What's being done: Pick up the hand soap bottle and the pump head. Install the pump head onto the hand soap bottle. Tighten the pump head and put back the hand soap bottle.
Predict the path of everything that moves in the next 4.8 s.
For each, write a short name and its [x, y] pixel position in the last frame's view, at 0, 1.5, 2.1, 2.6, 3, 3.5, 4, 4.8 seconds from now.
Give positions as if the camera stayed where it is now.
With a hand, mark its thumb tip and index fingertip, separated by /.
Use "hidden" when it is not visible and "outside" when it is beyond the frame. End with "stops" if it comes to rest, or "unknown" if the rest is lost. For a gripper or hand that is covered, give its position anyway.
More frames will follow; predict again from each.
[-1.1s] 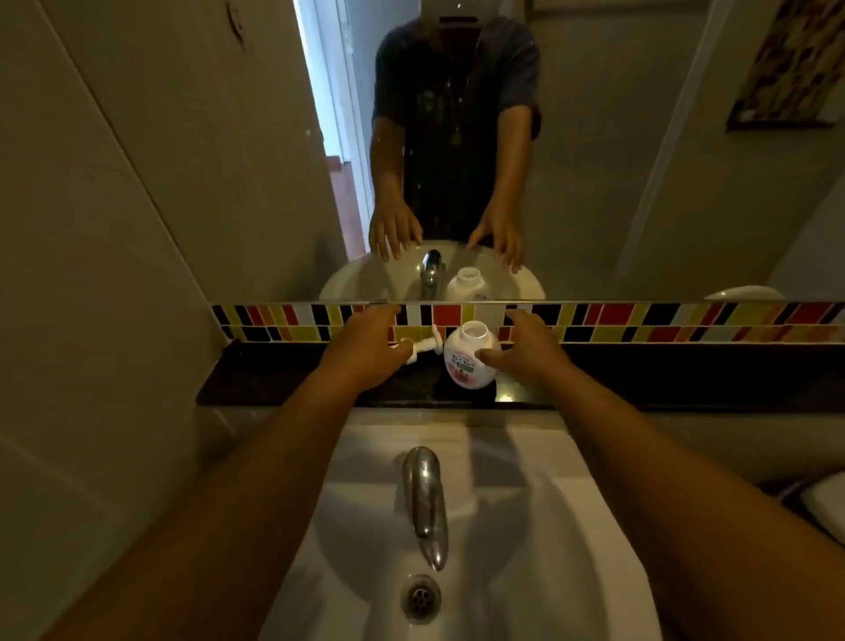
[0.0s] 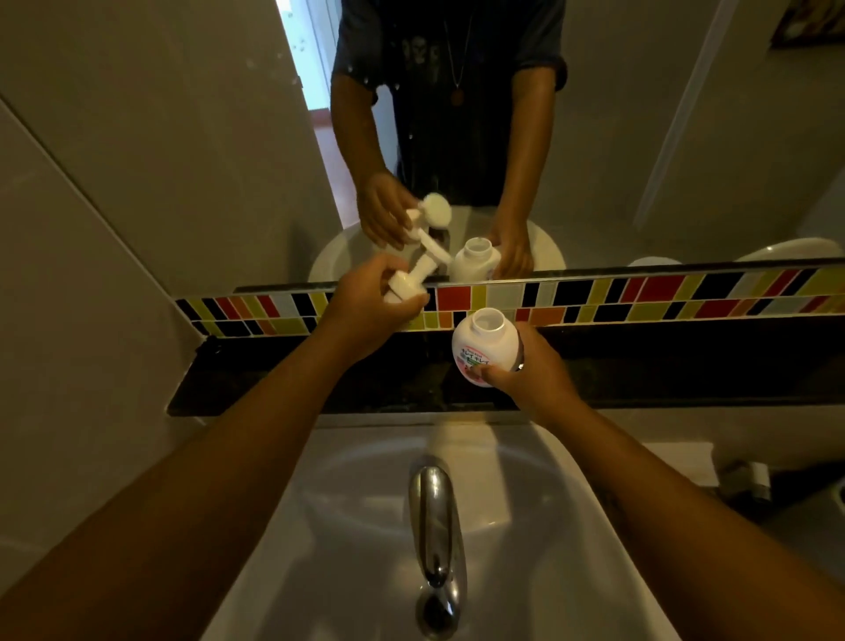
white pump head: [417, 274] [485, 298] stops
left hand: [428, 297]/[416, 272] [495, 331]/[481, 296] [506, 326]/[477, 287] [506, 323]/[478, 281] [509, 325]/[478, 280] [506, 325]/[475, 284] [479, 353]/[465, 307] [476, 352]/[463, 318]
right hand: [472, 370]/[496, 330] [473, 367]/[498, 325] [475, 365]/[497, 327] [478, 361]/[500, 324] [477, 363]/[497, 325] [478, 365]/[497, 324] [488, 360]/[506, 307] [473, 335]/[477, 288]

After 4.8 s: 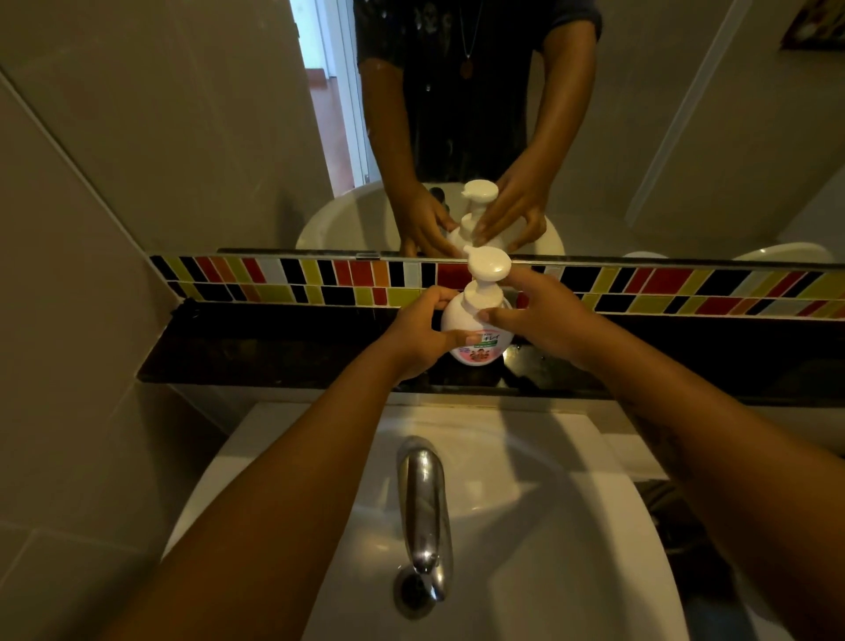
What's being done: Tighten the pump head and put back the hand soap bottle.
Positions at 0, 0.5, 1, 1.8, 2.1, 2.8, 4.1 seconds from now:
white hand soap bottle: [477, 330] [477, 329] [476, 328] [471, 327] [473, 326] [454, 324] [432, 311]
white pump head: [486, 278] [486, 276] [486, 276] [483, 274] [483, 274] [456, 264] [435, 261]
left hand: [477, 334]/[466, 296] [479, 333]/[466, 297] [475, 333]/[465, 296] [474, 331]/[463, 295] [476, 331]/[463, 297] [444, 331]/[440, 291] [411, 314]/[406, 279]
right hand: [476, 315]/[482, 266] [475, 314]/[490, 266] [481, 310]/[485, 270] [467, 307]/[477, 280] [467, 310]/[478, 271] [462, 281]/[453, 234] [453, 317]/[465, 285]

